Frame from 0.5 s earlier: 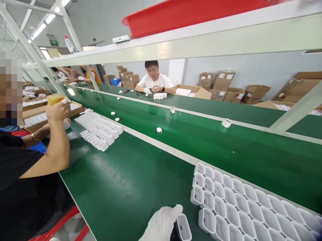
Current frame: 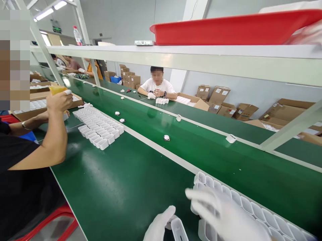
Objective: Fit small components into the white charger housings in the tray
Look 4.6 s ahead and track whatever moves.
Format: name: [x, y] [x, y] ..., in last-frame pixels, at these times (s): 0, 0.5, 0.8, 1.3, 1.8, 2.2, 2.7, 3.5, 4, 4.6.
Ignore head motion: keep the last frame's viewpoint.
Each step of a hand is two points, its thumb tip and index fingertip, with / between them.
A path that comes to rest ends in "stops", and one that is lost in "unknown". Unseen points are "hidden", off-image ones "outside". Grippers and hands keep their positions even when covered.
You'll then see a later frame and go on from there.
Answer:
white charger housing: [179, 231] [172, 222] [175, 228] [176, 236] outside outside outside outside [217, 183] [219, 169]
small white and black component: [167, 138] [167, 138] [174, 146] hidden outside outside outside outside hidden hidden
white charger housing: [199, 204] [199, 204] [199, 204] [199, 204] [199, 204] [199, 204] [199, 204] [199, 204] [199, 204] [192, 210]
left hand: [140, 173]/[135, 161] [141, 180]/[140, 165] [164, 208]/[165, 195] outside/[175, 221] outside/[186, 238] outside outside/[183, 239] outside/[183, 238] [188, 233]/[197, 208] [196, 225]/[193, 224]
right hand: [193, 204]/[183, 198] [171, 145]/[170, 141] [176, 147]/[176, 145] [195, 199]/[194, 184] outside/[196, 239] outside outside/[188, 237] outside [213, 181]/[213, 164] unknown

